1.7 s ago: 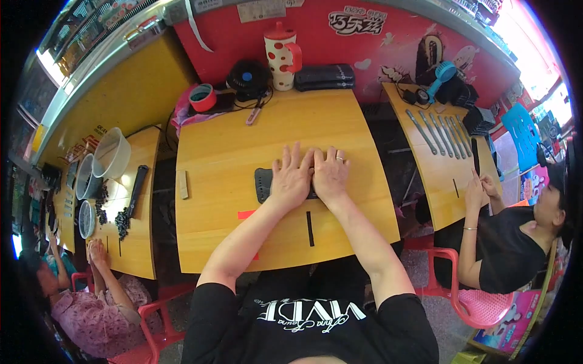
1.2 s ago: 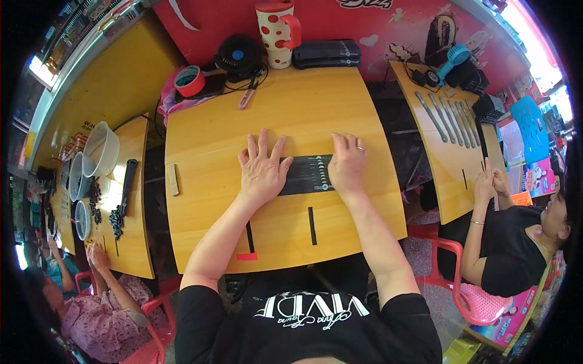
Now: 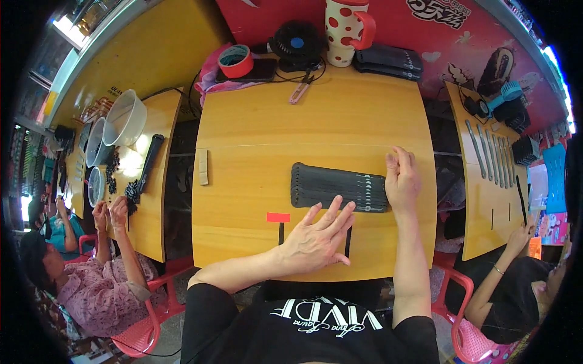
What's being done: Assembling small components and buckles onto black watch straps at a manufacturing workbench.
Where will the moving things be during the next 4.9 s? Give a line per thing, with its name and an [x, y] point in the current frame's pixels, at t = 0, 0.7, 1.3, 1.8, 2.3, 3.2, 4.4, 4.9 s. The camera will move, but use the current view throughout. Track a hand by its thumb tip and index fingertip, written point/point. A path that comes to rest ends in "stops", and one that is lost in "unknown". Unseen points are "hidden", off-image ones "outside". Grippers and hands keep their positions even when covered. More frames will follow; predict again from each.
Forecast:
wide pack of black watch straps: [339, 189] [339, 189] [339, 189] [339, 189] [338, 184] [372, 185] [379, 176] [386, 161]
left hand: [349, 263]/[349, 219] [328, 256]/[324, 214] [324, 242]/[319, 206] [352, 239]/[358, 200] [360, 196]/[369, 166] [393, 145]/[392, 143] [390, 136]/[394, 140] [382, 122]/[387, 127]
right hand: [388, 156]/[394, 149] [380, 159]/[393, 149] [386, 156]/[390, 150] [398, 154]/[398, 148] [399, 152]/[398, 148] [397, 159]/[395, 152] [384, 167]/[381, 165] [393, 165]/[386, 161]

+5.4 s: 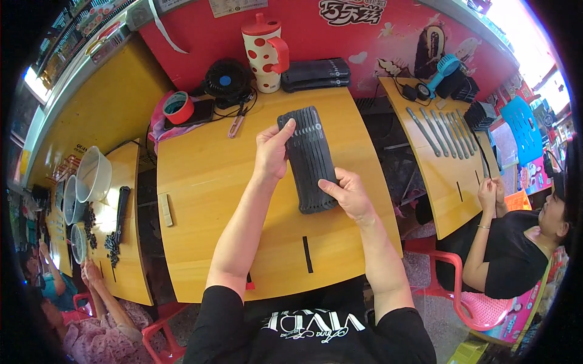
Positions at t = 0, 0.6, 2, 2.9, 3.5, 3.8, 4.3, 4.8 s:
wide pack of black watch straps: [310, 160] [302, 162] [325, 142] [341, 129] [347, 158] [350, 150] [350, 161] [371, 143]
left hand: [289, 118]/[298, 123] [281, 120]/[293, 125] [320, 146]/[324, 142] [319, 154]/[324, 148] [311, 152]/[314, 143] [309, 150]/[309, 143] [312, 172]/[313, 158] [331, 147]/[335, 151]
right hand: [321, 181]/[316, 178] [313, 191]/[317, 193] [338, 162]/[340, 176] [330, 171]/[328, 173] [373, 149]/[376, 146] [371, 149]/[375, 145] [359, 149]/[372, 137] [380, 141]/[389, 132]

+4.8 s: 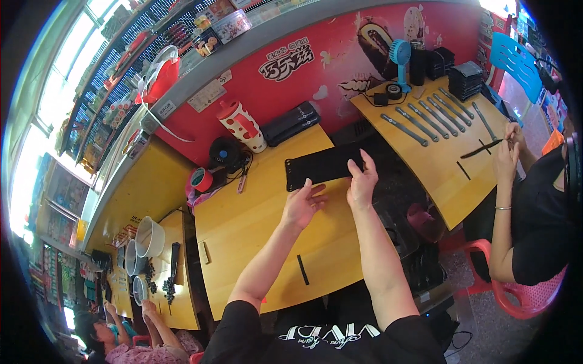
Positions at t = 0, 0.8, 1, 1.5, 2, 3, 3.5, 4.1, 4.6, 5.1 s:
wide pack of black watch straps: [323, 167] [290, 118] stops
bunch of black watch straps: [173, 262] [173, 262] [173, 262] [173, 262] [173, 262] [173, 262] [179, 257] [228, 270] [278, 327] [273, 305]
bunch of black watch straps with logo: [176, 262] [176, 262] [176, 262] [176, 262] [176, 262] [176, 262] [184, 256] [241, 267] [295, 322] [288, 295]
left hand: [309, 180]/[319, 182] [273, 128]/[285, 126] [275, 128]/[288, 128] [314, 127]/[297, 108] [312, 132]/[299, 112] [192, 271]/[189, 270] [186, 265]/[181, 266] [237, 280]/[247, 277] [288, 313]/[291, 299] [278, 292]/[289, 288]
right hand: [352, 159]/[360, 147] [307, 189]/[313, 178] [307, 190]/[312, 178] [308, 193]/[313, 182] [307, 194]/[311, 184] [328, 179]/[328, 176] [334, 179]/[334, 174] [286, 226]/[284, 224] [281, 312]/[277, 295] [284, 300]/[283, 286]

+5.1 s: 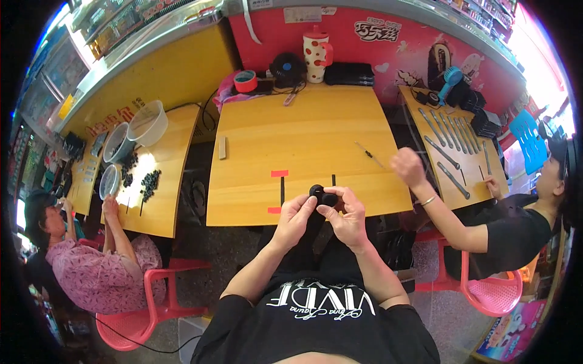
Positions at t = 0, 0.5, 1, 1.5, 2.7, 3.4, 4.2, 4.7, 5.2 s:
bunch of black watch straps: [315, 207] [251, 195] [172, 170] [175, 168] [170, 159] stops
bunch of black watch straps with logo: [329, 202] [269, 233] [353, 233] [334, 222] [334, 202] [347, 211] [337, 189] [316, 206] [312, 207]
left hand: [313, 201]/[322, 201] [235, 169]/[248, 173] [157, 145]/[164, 146] [177, 142]/[173, 145] [324, 216]/[325, 221] [329, 222]/[333, 227] [303, 178]/[307, 168] [317, 184]/[327, 185] [311, 182]/[326, 187]
right hand: [319, 208]/[325, 192] [287, 259]/[288, 263] [369, 185]/[367, 177] [350, 185]/[349, 180] [364, 187]/[365, 179] [351, 212]/[357, 207] [368, 219]/[373, 212] [372, 164]/[378, 156] [371, 147]/[371, 147]

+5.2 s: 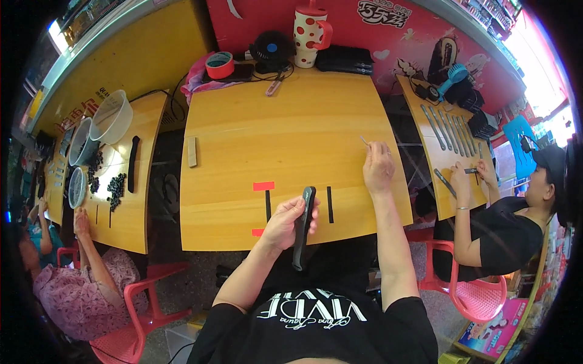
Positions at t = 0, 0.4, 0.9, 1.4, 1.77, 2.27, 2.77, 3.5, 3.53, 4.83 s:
bunch of black watch straps with logo: [303, 227] [298, 226] [298, 229] [300, 229] [303, 228] [315, 215] [324, 214] stops
small metal screwdriver: [370, 148] [325, 206] [325, 212] [326, 212] [330, 212] [335, 213] [340, 216] [348, 214] [346, 213] [340, 213]
left hand: [301, 195]/[318, 200] [300, 199]/[313, 211] [303, 200]/[316, 210] [305, 200]/[318, 212] [312, 207]/[324, 214] [321, 214]/[328, 220] [326, 217]/[326, 217] [321, 215]/[322, 222] stops
right hand: [369, 149]/[369, 148] [332, 204]/[329, 202] [330, 223]/[326, 207] [331, 225]/[328, 208] [334, 222]/[334, 209] [335, 220]/[335, 207] [338, 216]/[338, 215] [341, 216]/[345, 212] [339, 216]/[343, 211] [332, 214]/[340, 210]

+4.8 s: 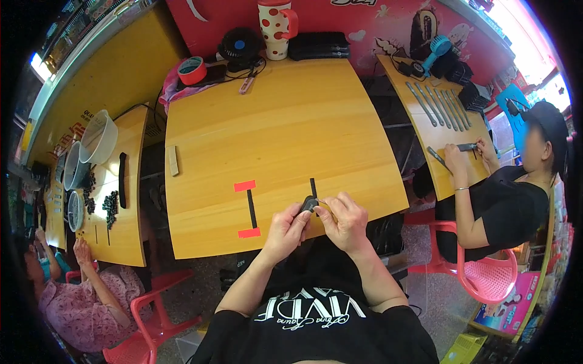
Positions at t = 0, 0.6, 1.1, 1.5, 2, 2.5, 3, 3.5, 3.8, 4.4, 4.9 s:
bunch of black watch straps with logo: [307, 207] [308, 207] [308, 209] [314, 212] [310, 209] [296, 240] [306, 250] [307, 247] [307, 249] [247, 216] [191, 236]
small metal screwdriver: [325, 206] [326, 206] [324, 209] [328, 211] [324, 216] [321, 220] [324, 229] [322, 230] [325, 250] [333, 291] hidden
single black watch strap: hidden hidden hidden hidden hidden hidden hidden hidden hidden [294, 269] [362, 188]
left hand: [309, 211]/[310, 219] [309, 212]/[310, 220] [309, 214]/[312, 218] [313, 218]/[313, 212] [311, 216]/[311, 212] [302, 210]/[314, 211] [306, 221]/[319, 230] [302, 213]/[319, 218] [304, 216]/[317, 229] [201, 172]/[220, 170] [145, 197]/[158, 190]
right hand: [317, 208]/[325, 202] [317, 208]/[326, 204] [319, 211]/[330, 209] [328, 212]/[340, 214] [317, 216]/[330, 218] [317, 219]/[333, 219] [317, 234]/[337, 231] [321, 238]/[340, 230] [319, 230]/[339, 226] [330, 293]/[353, 288] [425, 196]/[434, 205]

